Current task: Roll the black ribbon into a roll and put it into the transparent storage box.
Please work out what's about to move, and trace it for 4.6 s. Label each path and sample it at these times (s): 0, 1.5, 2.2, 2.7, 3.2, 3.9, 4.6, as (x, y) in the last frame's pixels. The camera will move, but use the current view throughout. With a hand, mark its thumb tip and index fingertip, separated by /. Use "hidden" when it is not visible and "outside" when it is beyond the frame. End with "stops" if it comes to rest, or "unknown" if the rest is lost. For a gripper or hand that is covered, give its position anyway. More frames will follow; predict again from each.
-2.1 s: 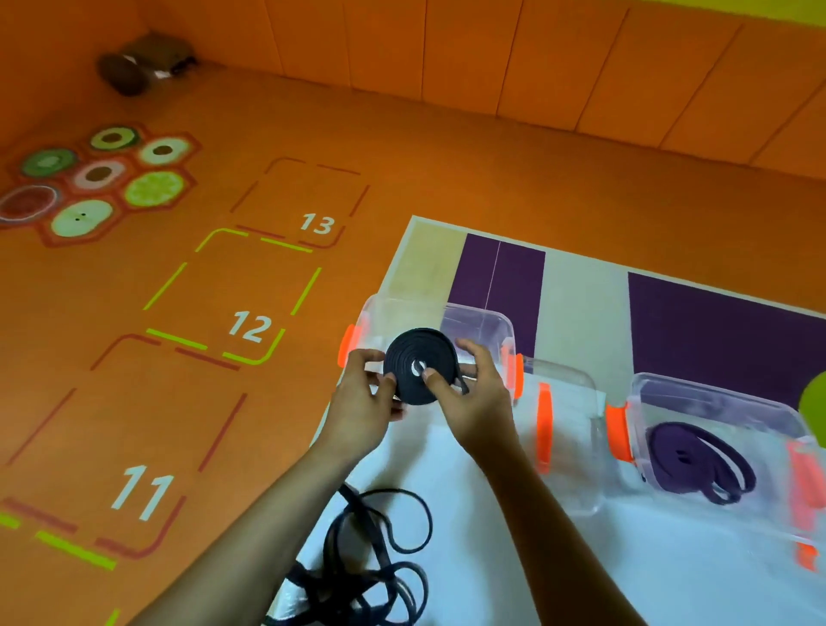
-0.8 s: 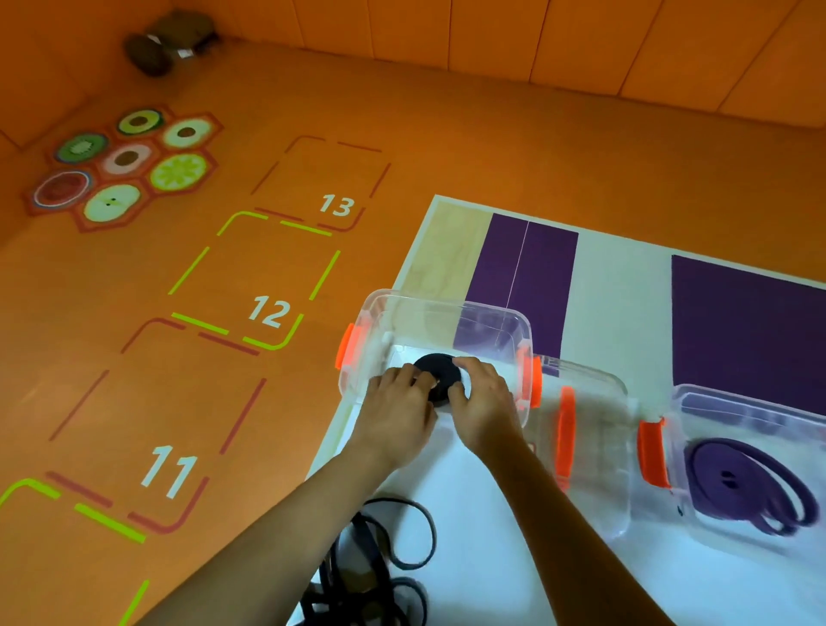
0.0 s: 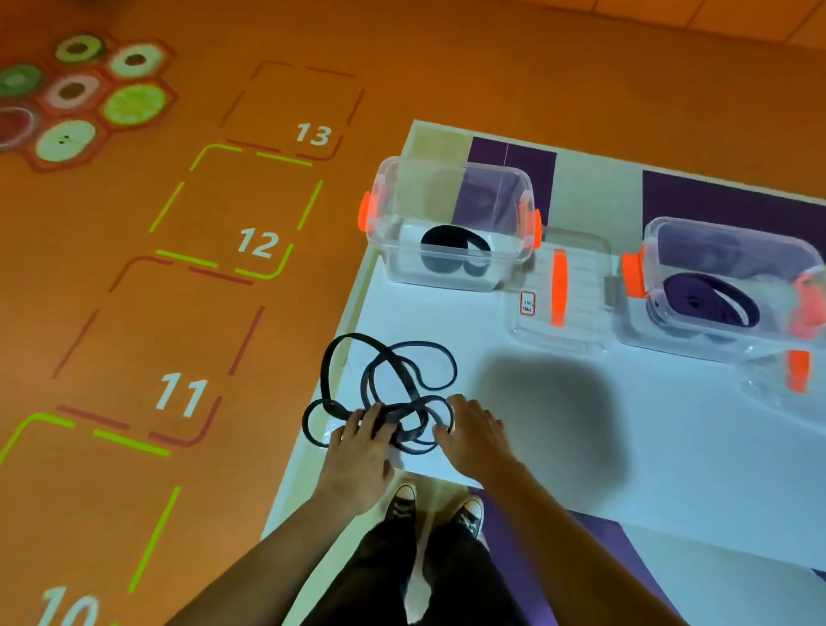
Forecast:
black ribbon: (383, 398) (496, 362) (458, 322) (486, 323) (496, 341) (501, 386) (512, 383)
left hand: (390, 459)/(395, 420) (567, 419)/(552, 316) (466, 262)/(479, 253) (373, 260)/(381, 250) (374, 276)/(381, 266) (515, 406)/(530, 401) (425, 322)/(453, 325)
right hand: (438, 426)/(450, 404) (589, 301)/(592, 257) (478, 399)/(475, 379) (647, 424)/(632, 401) (813, 483)/(806, 444) (534, 340)/(515, 360) (574, 282)/(552, 271)

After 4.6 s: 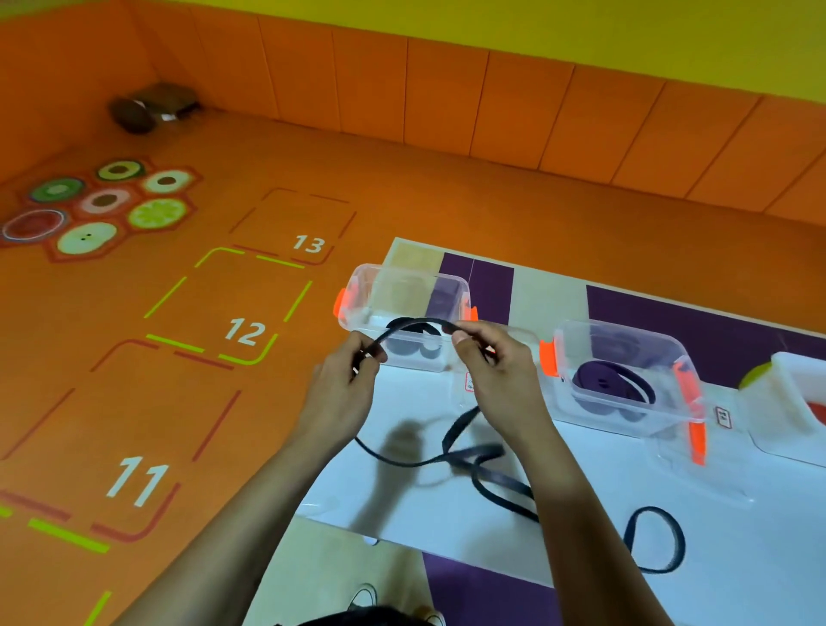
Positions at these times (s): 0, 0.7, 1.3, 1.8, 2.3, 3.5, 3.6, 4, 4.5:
black ribbon: (454, 439) (428, 453) (414, 458) (403, 459) (426, 456) (425, 386) (428, 384) (416, 399) (423, 372)
left hand: (366, 361)/(385, 363) (397, 350)/(405, 373) (406, 374)/(419, 366) (404, 376)/(420, 354) (395, 367)/(406, 350) (409, 374)/(409, 369) (414, 375)/(413, 370) (412, 409)/(410, 402) (410, 366)/(415, 364)
right hand: (459, 334)/(446, 327) (411, 373)/(408, 350) (412, 384)/(414, 356) (400, 394)/(396, 359) (406, 385)/(397, 393) (413, 388)/(405, 352) (410, 388)/(404, 363) (410, 411)/(392, 373) (411, 375)/(405, 342)

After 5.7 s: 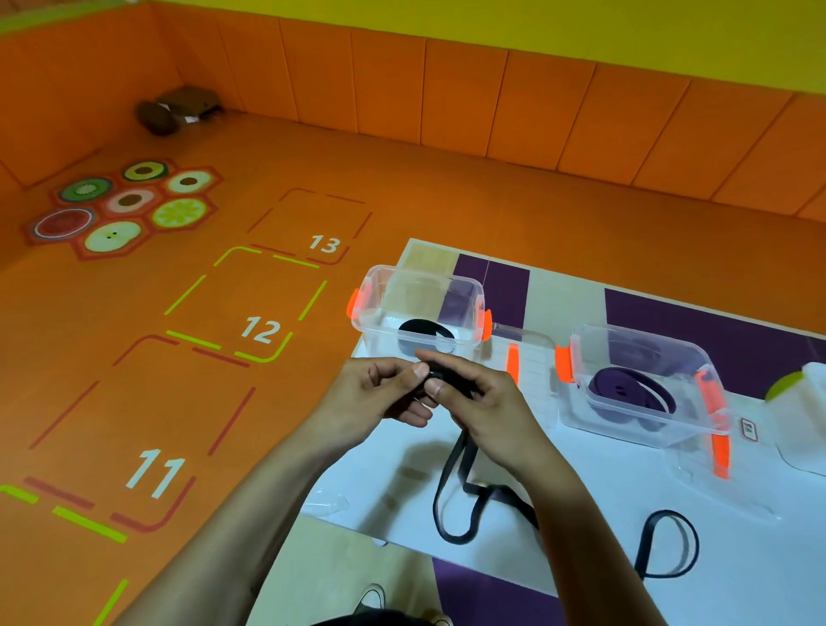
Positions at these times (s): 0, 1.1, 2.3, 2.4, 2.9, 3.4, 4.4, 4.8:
black ribbon: (439, 382) (439, 387) (432, 400) (432, 399) (429, 350) (437, 357) (437, 372) (445, 370)
left hand: (421, 370)/(432, 386) (426, 395)/(430, 382) (427, 406)/(428, 391) (428, 403)/(431, 388) (422, 353)/(416, 341) (431, 367)/(428, 360) (423, 371)/(427, 360) (428, 372)/(434, 364)
right hand: (433, 386)/(422, 355) (438, 392)/(425, 377) (434, 400)/(425, 397) (436, 400)/(428, 394) (441, 369)/(431, 366) (453, 360)/(445, 361) (448, 375)/(443, 364) (459, 373)/(449, 365)

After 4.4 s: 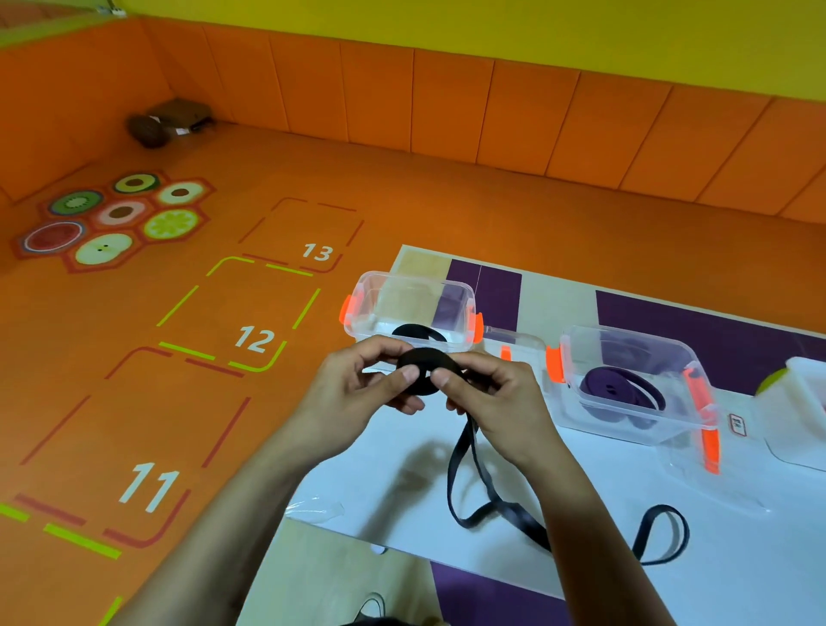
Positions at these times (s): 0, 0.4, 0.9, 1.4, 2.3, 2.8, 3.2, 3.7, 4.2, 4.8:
black ribbon: (425, 370) (432, 369) (427, 371) (436, 376) (439, 365) (429, 395) (417, 369) (393, 351) (390, 357) (409, 375)
left hand: (410, 370)/(414, 359) (416, 371)/(422, 364) (413, 365)/(417, 355) (409, 373)/(419, 367) (425, 368)/(421, 356) (421, 392)/(428, 381) (405, 364)/(410, 349) (372, 347)/(378, 331) (374, 353)/(380, 338) (391, 368)/(399, 354)
right hand: (435, 374)/(430, 363) (446, 371)/(436, 364) (440, 375)/(435, 361) (453, 383)/(452, 368) (460, 376)/(453, 359) (442, 401)/(438, 378) (447, 393)/(448, 378) (452, 415)/(466, 411) (483, 469)/(493, 425) (426, 379)/(418, 364)

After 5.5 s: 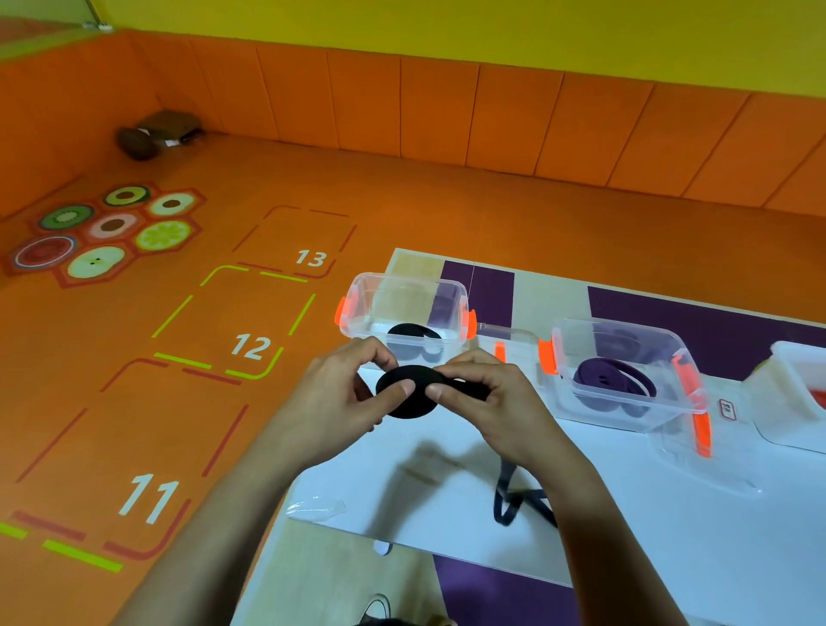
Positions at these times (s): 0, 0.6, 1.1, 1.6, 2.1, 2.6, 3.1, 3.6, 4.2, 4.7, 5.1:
black ribbon: (412, 391) (426, 362) (418, 379) (416, 339) (419, 365) (412, 353) (428, 361) (416, 359) (368, 334) (321, 322) (312, 320)
left hand: (407, 382)/(398, 374) (405, 353)/(409, 351) (416, 371)/(420, 366) (394, 337)/(396, 330) (396, 361)/(400, 356) (399, 351)/(405, 341) (411, 357)/(418, 355) (410, 348)/(412, 342) (354, 317)/(355, 317) (303, 307)/(302, 310) (295, 306)/(294, 308)
right hand: (430, 388)/(423, 376) (452, 354)/(440, 340) (441, 371)/(436, 352) (450, 361)/(442, 347) (449, 364)/(434, 351) (446, 365)/(443, 348) (456, 360)/(453, 345) (441, 371)/(443, 358) (460, 428)/(474, 437) (500, 504)/(509, 507) (533, 514)/(535, 510)

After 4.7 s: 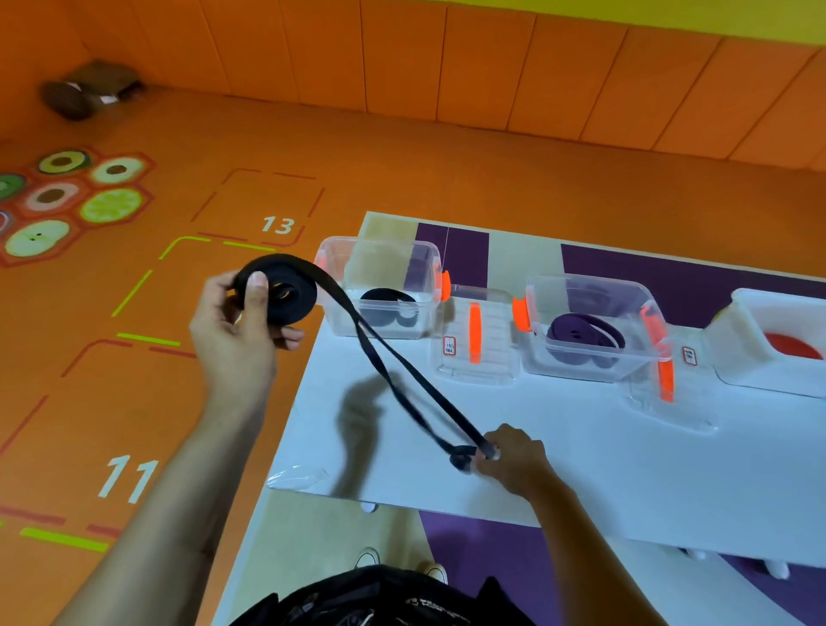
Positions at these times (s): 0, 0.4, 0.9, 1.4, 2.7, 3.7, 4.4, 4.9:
black ribbon: (279, 290) (269, 288) (364, 318) (377, 338) (385, 335) (385, 329) (387, 346) (389, 327)
left hand: (253, 273)/(253, 277) (244, 274)/(244, 276) (353, 307)/(358, 300) (369, 326)/(373, 320) (360, 311)/(361, 325) (361, 317)/(364, 309) (387, 336)/(397, 318) (373, 309)/(377, 294)
right hand: (475, 459)/(484, 461) (506, 465)/(509, 462) (479, 384)/(472, 367) (398, 334)/(393, 320) (413, 335)/(405, 325) (415, 326)/(406, 310) (407, 340)/(400, 326) (415, 327)/(412, 314)

